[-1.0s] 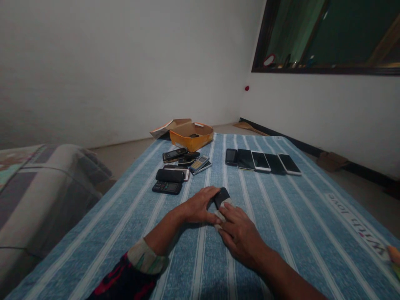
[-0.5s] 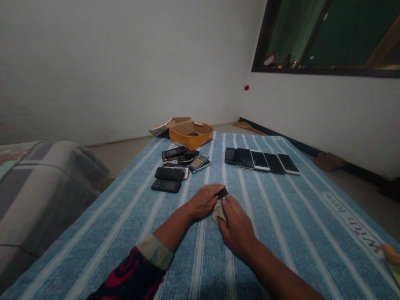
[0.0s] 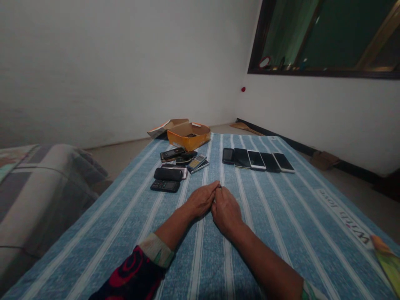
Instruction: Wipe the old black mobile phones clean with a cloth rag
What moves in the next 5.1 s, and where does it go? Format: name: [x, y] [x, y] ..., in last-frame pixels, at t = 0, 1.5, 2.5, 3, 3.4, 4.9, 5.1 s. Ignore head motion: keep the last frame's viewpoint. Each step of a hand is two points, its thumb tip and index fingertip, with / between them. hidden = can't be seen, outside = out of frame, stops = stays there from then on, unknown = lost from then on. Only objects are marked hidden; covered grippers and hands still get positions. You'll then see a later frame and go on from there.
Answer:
black mobile phone: [219, 188] [220, 199] [222, 202] [224, 198] [224, 196] [219, 190] [219, 191]
small whitish cloth rag: hidden [223, 211] [232, 198] [230, 192] [235, 197] [231, 195] [231, 195]
left hand: [216, 192]/[221, 185] [214, 198]/[221, 190] [219, 213]/[222, 185] [224, 202]/[227, 182] [226, 202]/[225, 183] [225, 196]/[215, 185] [227, 196]/[217, 187]
right hand: [216, 201]/[216, 191] [229, 217]/[221, 201] [238, 196]/[234, 195] [232, 189]/[226, 191] [234, 185]/[231, 193] [231, 189]/[232, 180] [231, 189]/[232, 179]

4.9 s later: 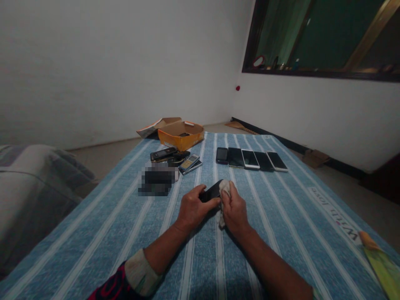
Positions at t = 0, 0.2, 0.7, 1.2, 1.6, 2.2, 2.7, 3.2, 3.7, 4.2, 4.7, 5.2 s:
black mobile phone: [212, 192] [211, 193] [211, 193] [214, 193] [214, 193] [214, 193] [214, 193] [220, 202] [218, 200] [219, 202] [216, 202] [213, 203]
small whitish cloth rag: [224, 197] [224, 198] [221, 204] [226, 204] [226, 207] [225, 206] [228, 206] [235, 210] [230, 208] [223, 192] [216, 194] [217, 195]
left hand: [218, 199]/[208, 187] [219, 198]/[210, 189] [218, 197]/[210, 190] [218, 197]/[209, 190] [218, 198]/[210, 192] [218, 199]/[210, 192] [218, 202]/[210, 188] [222, 214]/[220, 193] [216, 210]/[216, 187] [213, 209]/[218, 194] [211, 209]/[216, 192] [208, 207]/[213, 193]
right hand: [224, 192]/[225, 181] [224, 191]/[225, 181] [222, 193]/[215, 184] [224, 192]/[218, 184] [225, 191]/[218, 185] [226, 187]/[223, 181] [232, 182]/[223, 187] [230, 185]/[226, 194] [229, 188]/[226, 196] [224, 192]/[222, 194] [221, 196]/[216, 195] [222, 198]/[216, 198]

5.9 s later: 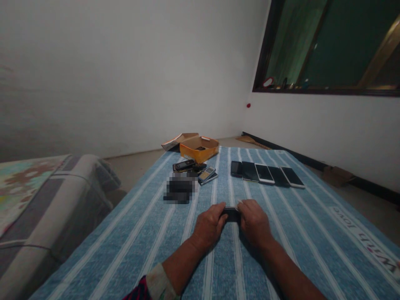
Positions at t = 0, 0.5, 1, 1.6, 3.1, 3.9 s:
black mobile phone: [231, 215] [225, 214] [229, 214] [229, 212] [225, 213] [224, 212]
small whitish cloth rag: [236, 208] [226, 204] [226, 205] [227, 207] [227, 226] [226, 227]
right hand: [244, 211]/[237, 214] [226, 210]/[221, 211] [237, 210]/[232, 211] [235, 211]/[223, 210] [227, 215]/[223, 207] [226, 213]/[222, 205]

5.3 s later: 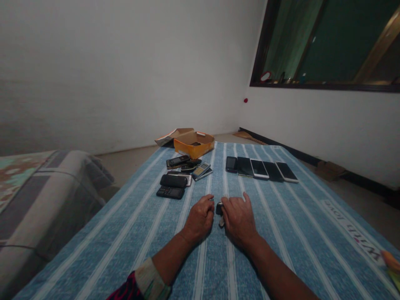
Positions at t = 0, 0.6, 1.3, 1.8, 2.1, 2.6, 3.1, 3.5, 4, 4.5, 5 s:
small whitish cloth rag: [222, 223] [222, 222] [222, 222] [219, 221] [219, 221] [225, 218] [223, 214] [226, 217] [233, 216] [232, 216] [230, 216]
left hand: [209, 210]/[214, 215] [209, 211]/[215, 215] [210, 211]/[216, 216] [214, 209]/[220, 204] [215, 209]/[221, 204] [218, 207]/[222, 207] [218, 208]/[222, 208] [220, 208]/[223, 210] [219, 210]/[222, 207] stops
right hand: [224, 207]/[221, 205] [225, 208]/[222, 205] [224, 207]/[222, 204] [221, 208]/[218, 202] [221, 210]/[218, 199] [233, 213]/[220, 201] [229, 211]/[221, 207] [235, 214]/[224, 205] [241, 211]/[231, 207] [240, 212]/[230, 205] [237, 210]/[228, 203]

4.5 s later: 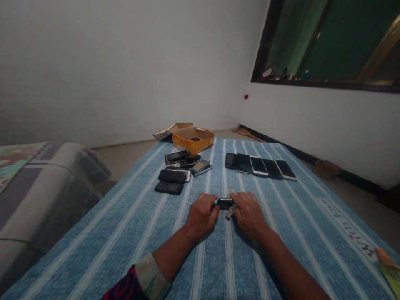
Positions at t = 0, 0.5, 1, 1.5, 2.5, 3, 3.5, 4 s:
small whitish cloth rag: [230, 212] [228, 212] [225, 212] [224, 210] [224, 209] [223, 209] [224, 208] hidden
left hand: [215, 206]/[219, 200] [214, 207]/[219, 202] [213, 207]/[219, 202] [212, 208]/[219, 199] [210, 207]/[215, 213] [214, 202]/[221, 196] [221, 196]/[222, 198] [221, 196]/[222, 197]
right hand: [238, 208]/[229, 201] [235, 206]/[227, 199] [231, 207]/[222, 196] [232, 205]/[223, 195] [232, 204]/[223, 195] [230, 203]/[222, 195] [228, 202]/[222, 193] [228, 199]/[224, 190]

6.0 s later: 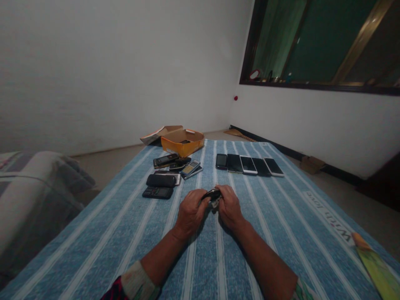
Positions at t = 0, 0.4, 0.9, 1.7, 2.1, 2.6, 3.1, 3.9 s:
small whitish cloth rag: [216, 203] [213, 196] [217, 190] [220, 190] [219, 185] [217, 179] [217, 181] hidden
left hand: [208, 198]/[210, 196] [211, 196]/[215, 194] [216, 192]/[218, 191] [215, 193]/[217, 191] [215, 194]/[217, 196] [215, 194]/[216, 198] [215, 197]/[216, 198] [214, 199]/[215, 201]
right hand: [221, 198]/[213, 191] [219, 196]/[212, 181] [222, 191]/[216, 176] [223, 188]/[218, 175] [212, 193]/[207, 184] [218, 189]/[212, 179] [220, 186]/[213, 185] [218, 191]/[214, 190]

